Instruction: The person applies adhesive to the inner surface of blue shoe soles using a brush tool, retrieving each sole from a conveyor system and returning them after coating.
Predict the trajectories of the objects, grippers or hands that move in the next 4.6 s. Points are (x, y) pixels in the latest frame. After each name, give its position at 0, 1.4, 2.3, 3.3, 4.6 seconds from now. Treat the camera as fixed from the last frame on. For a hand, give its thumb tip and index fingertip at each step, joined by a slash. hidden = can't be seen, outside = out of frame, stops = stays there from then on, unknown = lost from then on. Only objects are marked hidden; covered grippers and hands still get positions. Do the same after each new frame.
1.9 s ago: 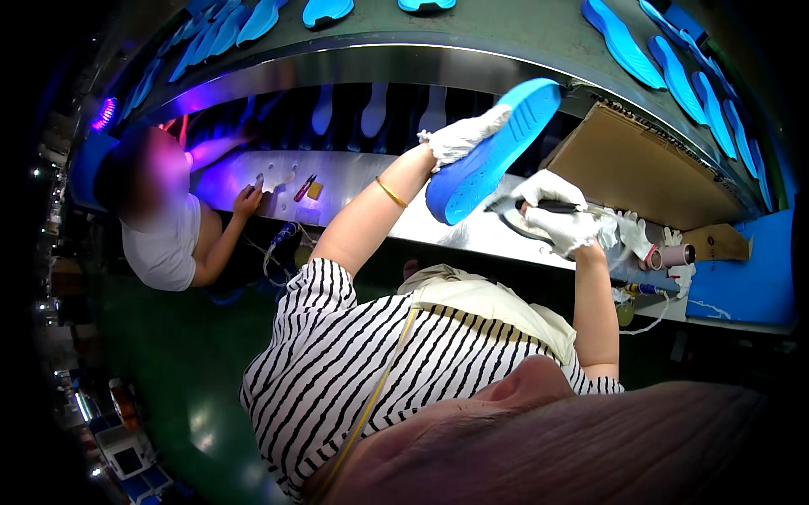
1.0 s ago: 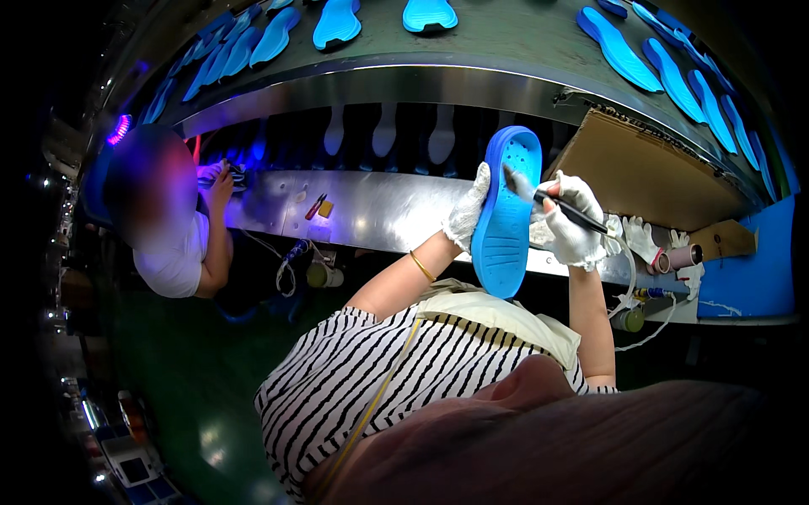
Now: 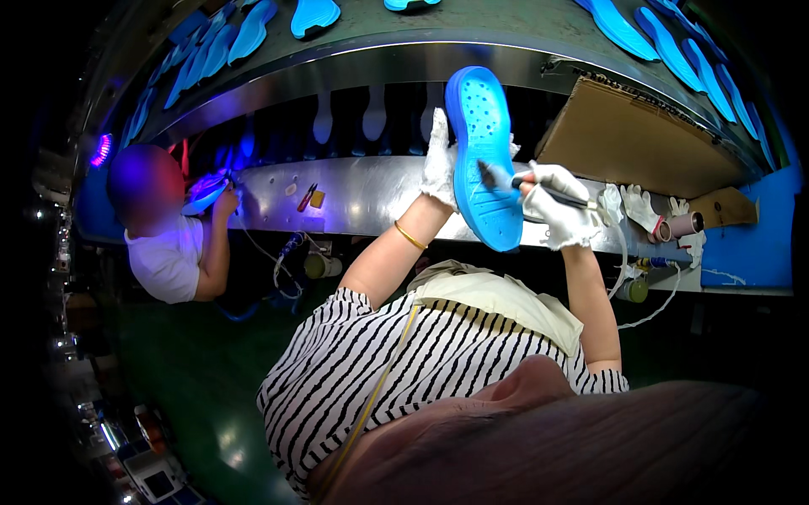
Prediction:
blue shoe sole: (483, 159) (500, 91) (543, 122) (542, 156) (545, 159)
black glue brush with hose: (537, 188) (533, 209) (534, 202) (585, 196) (583, 172)
left hand: (429, 113)/(500, 123) (435, 92)/(508, 91) (491, 87)/(535, 110) (517, 114)/(538, 139) (497, 132)/(546, 148)
right hand: (524, 192)/(525, 182) (516, 211)/(515, 203) (522, 209)/(522, 199) (565, 201)/(565, 192) (572, 169)/(576, 161)

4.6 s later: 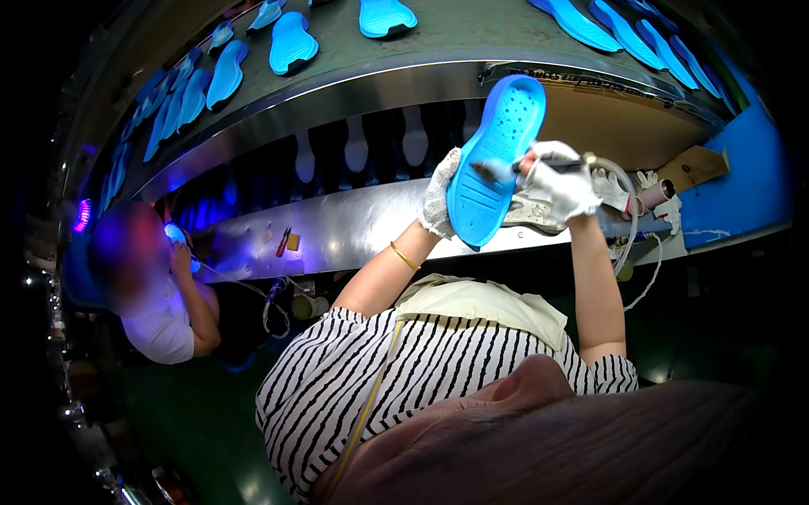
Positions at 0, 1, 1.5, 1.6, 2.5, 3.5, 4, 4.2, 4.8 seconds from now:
blue shoe sole: (496, 162) (471, 4) (478, 7) stops
blue shoe sole: (386, 15) (386, 15) (386, 15) outside (423, 206) (442, 201) (445, 213) (435, 212) (403, 202)
black glue brush with hose: (537, 167) (588, 180) (558, 188) (544, 185) (547, 195) (475, 208) (496, 227) (488, 229) (477, 230)
left hand: (450, 147)/(499, 152) (451, 9)/(494, 13) (445, 28)/(439, 7) (423, 33)/(416, 19) (366, 113)/(434, 120) (390, 149)/(451, 148) (411, 196)/(455, 197) (408, 197)/(456, 199) (377, 191)/(434, 173)
right hand: (527, 166)/(529, 158) (578, 191)/(589, 182) (544, 192)/(553, 181) (532, 189)/(539, 174) (537, 192)/(542, 184) (461, 213)/(464, 197) (480, 231)/(483, 222) (473, 233)/(476, 225) (472, 231)/(473, 221)

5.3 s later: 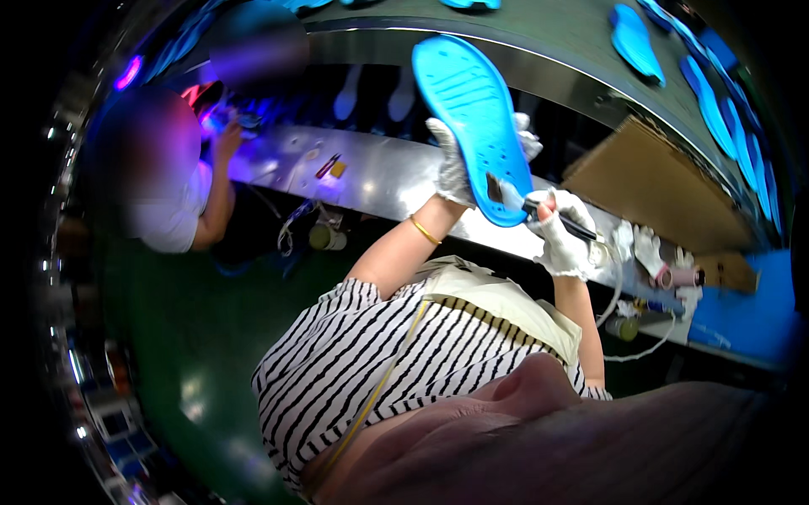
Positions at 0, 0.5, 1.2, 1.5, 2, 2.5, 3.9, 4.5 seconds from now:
blue shoe sole: (478, 129) (534, 127) (569, 174) (560, 175) (528, 125) (561, 218) (575, 143) (574, 130)
black glue brush with hose: (546, 215) (557, 224) (581, 232) (586, 233) (611, 233) (598, 219) (590, 229) (579, 236)
left hand: (423, 126)/(517, 116) (481, 123)/(563, 123) (587, 143)/(582, 158) (584, 145)/(578, 156) (499, 77)/(552, 108) (545, 163)/(578, 188) (518, 121)/(579, 145) (521, 106)/(584, 127)
right hand: (533, 214)/(537, 216) (544, 230)/(551, 221) (559, 238)/(564, 231) (566, 237)/(571, 229) (595, 234)/(605, 223) (589, 210)/(603, 200) (571, 225)/(578, 218) (562, 233)/(566, 223)

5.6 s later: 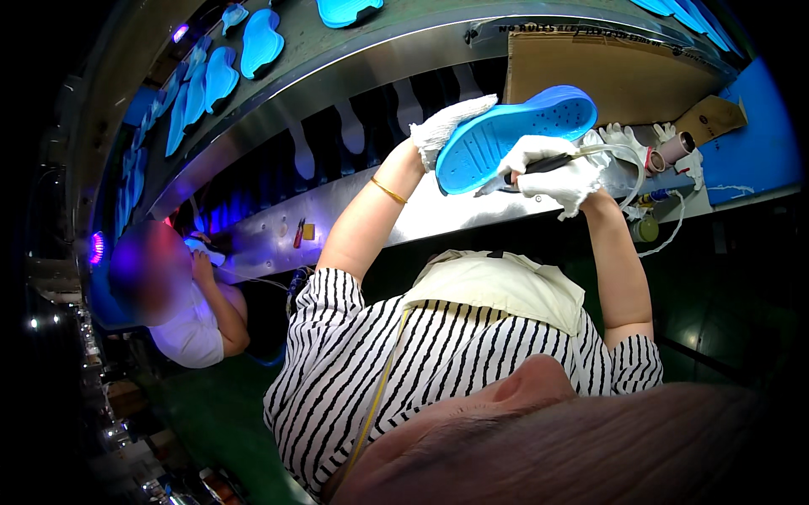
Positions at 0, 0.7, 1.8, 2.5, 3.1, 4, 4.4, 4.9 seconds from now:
blue shoe sole: (516, 136) (524, 134) (511, 130) (487, 38) outside stops
blue shoe sole: (348, 10) (348, 10) (348, 10) (348, 10) (348, 10) (376, 195) (430, 179) (445, 181)
black glue brush with hose: (537, 168) (543, 156) (592, 136) (609, 156) (599, 161) (565, 147) (503, 117) (474, 158)
left hand: (491, 99)/(508, 120) (479, 99)/(517, 118) (458, 114)/(505, 124) (425, 29)/(506, 34) outside (324, 84)/(354, 99) (375, 121)/(443, 107) (386, 127)/(443, 116)
right hand: (518, 186)/(515, 177) (532, 163)/(532, 153) (587, 136)/(582, 130) (603, 153)/(608, 145) (584, 160)/(596, 150) (541, 144)/(548, 123) (482, 119)/(487, 99) (458, 161)/(458, 142)

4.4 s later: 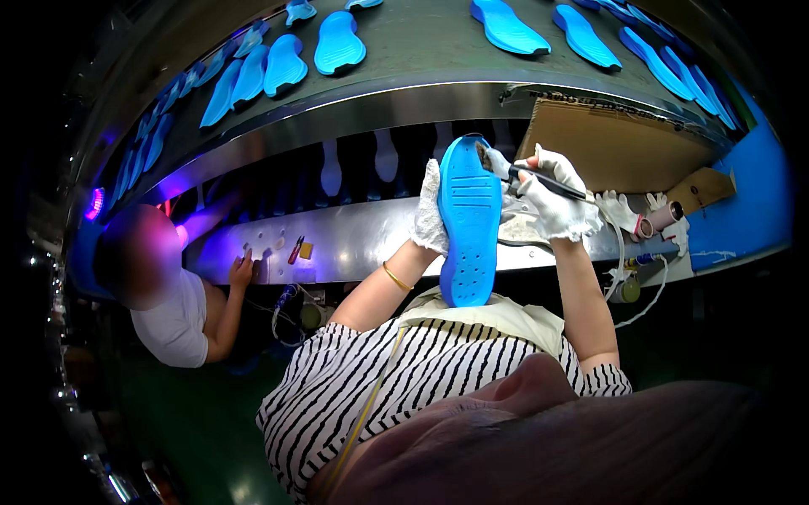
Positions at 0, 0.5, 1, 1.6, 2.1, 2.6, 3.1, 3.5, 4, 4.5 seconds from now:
blue shoe sole: (469, 221) (477, 224) (469, 234) (440, 178) (436, 154) (490, 169) (479, 180) (451, 162) (444, 221) (462, 216)
black glue brush with hose: (538, 178) (513, 209) (517, 250) (504, 250) (512, 233) (511, 232) (517, 232) (533, 219) (527, 192) (497, 213)
left hand: (428, 159)/(488, 159) (435, 166)/(481, 166) (424, 188)/(481, 197) (386, 177)/(474, 156) (389, 174)/(475, 143) (485, 149)/(497, 162) (491, 149)/(494, 167) (447, 138)/(472, 155) (427, 183)/(469, 185) (418, 172)/(472, 171)
right hand: (522, 177)/(528, 161) (498, 210)/(502, 194) (501, 253)/(504, 243) (490, 256)/(494, 247) (501, 243)/(504, 227) (496, 243)/(496, 234) (503, 244)/(501, 236) (519, 229)/(518, 220) (510, 190)/(517, 178) (484, 214)/(488, 201)

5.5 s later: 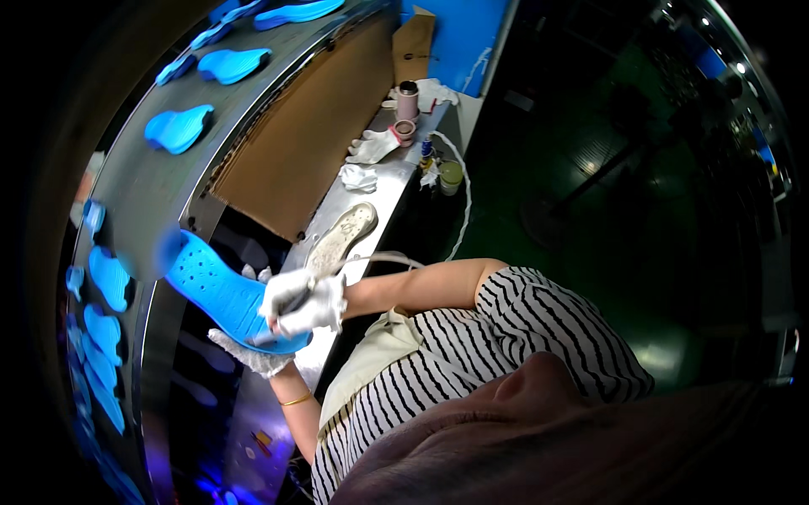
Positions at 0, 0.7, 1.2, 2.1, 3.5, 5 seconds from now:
blue shoe sole: (230, 297) (209, 290) (201, 306) (269, 282) (277, 281) (145, 188)
black glue brush with hose: (293, 309) (294, 297) (299, 315) (296, 294) (277, 202) (355, 218)
left hand: (211, 333)/(239, 275) (200, 342)/(215, 272) (190, 359)/(204, 290) (234, 285)/(261, 276) (239, 307)/(270, 267) (169, 205)/(154, 205)
right hand: (277, 336)/(278, 323) (291, 307)/(284, 301) (299, 327)/(295, 321) (302, 306)/(296, 303) (269, 210)/(267, 201) (342, 232)/(340, 220)

